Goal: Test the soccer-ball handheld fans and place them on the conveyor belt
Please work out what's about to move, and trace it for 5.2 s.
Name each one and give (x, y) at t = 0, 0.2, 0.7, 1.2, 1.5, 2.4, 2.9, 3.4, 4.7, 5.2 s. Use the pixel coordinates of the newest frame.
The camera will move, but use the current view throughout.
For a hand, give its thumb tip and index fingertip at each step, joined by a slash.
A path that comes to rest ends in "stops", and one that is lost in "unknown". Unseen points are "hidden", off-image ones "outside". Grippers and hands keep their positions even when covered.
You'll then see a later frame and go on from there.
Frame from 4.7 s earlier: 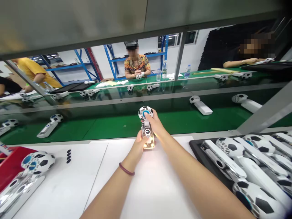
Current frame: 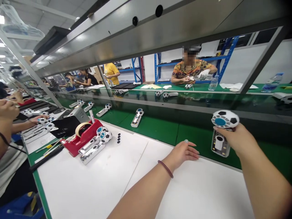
white soccer-ball handheld fan: (137, 117) (137, 117) (146, 117) (208, 141) (237, 162) (226, 161) (221, 160) (218, 158) (247, 140) (259, 131)
left hand: (188, 140)/(196, 147) (177, 136)/(180, 136) (145, 122)/(141, 121) (192, 148)/(185, 142) (205, 161)/(198, 154) (207, 163)/(203, 155) (206, 163)/(202, 155) (206, 167)/(202, 154) (191, 148)/(192, 144) (189, 147)/(191, 147)

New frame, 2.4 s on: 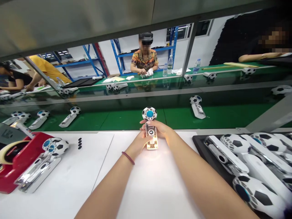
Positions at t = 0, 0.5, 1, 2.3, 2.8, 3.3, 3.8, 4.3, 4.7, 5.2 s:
white soccer-ball handheld fan: (151, 128) (151, 129) (152, 128) (159, 108) (166, 100) (174, 92) (200, 114) stops
white soccer-ball handheld fan: (70, 117) (70, 117) (70, 117) (70, 117) (70, 117) (70, 117) (70, 117) (103, 116) (123, 120) (124, 135)
left hand: (156, 135)/(155, 130) (155, 135)/(154, 130) (155, 138)/(154, 129) (144, 128)/(146, 125) (145, 128)/(147, 127) (146, 128)/(148, 127) (139, 125)/(139, 125) (107, 114)/(106, 114) (142, 124)/(141, 122) (155, 135)/(155, 130)
right hand: (147, 123)/(142, 122) (146, 122)/(144, 124) (147, 122)/(146, 124) (153, 108)/(154, 109) unknown

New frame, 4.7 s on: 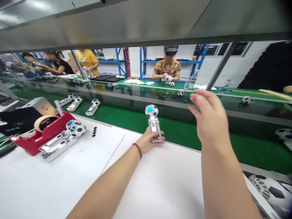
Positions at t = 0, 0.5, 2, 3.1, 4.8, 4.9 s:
white soccer-ball handheld fan: (154, 123) (165, 139) (166, 138) (163, 135) (230, 104) (195, 113)
white soccer-ball handheld fan: (93, 107) (93, 107) (93, 107) (93, 107) (93, 107) (125, 114)
left hand: (157, 131)/(155, 128) (170, 146)/(169, 141) (171, 149)/(170, 139) (167, 145)/(165, 136) (122, 117)/(121, 116) (125, 118)/(123, 117)
right hand: (195, 98)/(192, 92) (166, 117)/(166, 119) (166, 116)/(165, 116) (163, 127)/(156, 128) (211, 98)/(209, 94) (188, 112)/(200, 100)

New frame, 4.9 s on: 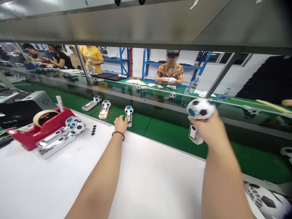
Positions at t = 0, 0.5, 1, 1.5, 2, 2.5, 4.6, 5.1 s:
white soccer-ball handheld fan: (199, 120) outside stops
white soccer-ball handheld fan: (129, 116) (138, 116) (169, 135) (171, 136) (171, 138) (171, 138) hidden (218, 113)
white soccer-ball handheld fan: (104, 109) (104, 109) (104, 109) (104, 109) (104, 109) (104, 109) (141, 120) (146, 122)
left hand: (126, 118)/(124, 117) (139, 118)/(138, 121) (177, 153)/(170, 136) (173, 144)/(170, 137) (173, 144)/(171, 137) (172, 145)/(171, 139) (150, 130)/(148, 123) (150, 132)/(148, 122)
right hand: (190, 119)/(203, 107) (192, 109)/(202, 96) (169, 120)/(172, 114) (167, 121)/(169, 119) stops

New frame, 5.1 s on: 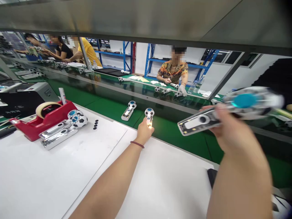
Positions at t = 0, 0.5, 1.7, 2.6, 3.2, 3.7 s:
white soccer-ball handheld fan: (228, 113) (234, 133) stops
white soccer-ball handheld fan: (149, 119) (179, 126) (181, 132) stops
left hand: (152, 129)/(150, 119) (173, 142)/(172, 126) (177, 139)/(173, 134) (177, 140)/(174, 134) (176, 139)/(173, 134) (177, 142)/(173, 134)
right hand: (202, 107)/(198, 111) (185, 115)/(192, 113) (175, 115)/(176, 114) (173, 116)/(175, 114) (174, 116)/(175, 115) (171, 121)/(172, 119)

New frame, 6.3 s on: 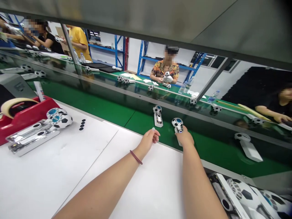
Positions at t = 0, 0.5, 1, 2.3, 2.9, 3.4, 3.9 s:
white soccer-ball handheld fan: (179, 130) (152, 124) (160, 131) (160, 133) (161, 133) (160, 134) (161, 136)
left hand: (155, 128)/(159, 136) (152, 125)/(154, 120) (163, 140)/(162, 126) (166, 141)/(163, 129) (164, 142)/(162, 130) (165, 144)/(163, 130) (164, 147)/(164, 133)
right hand: (176, 133)/(183, 126) (151, 127)/(160, 112) unknown

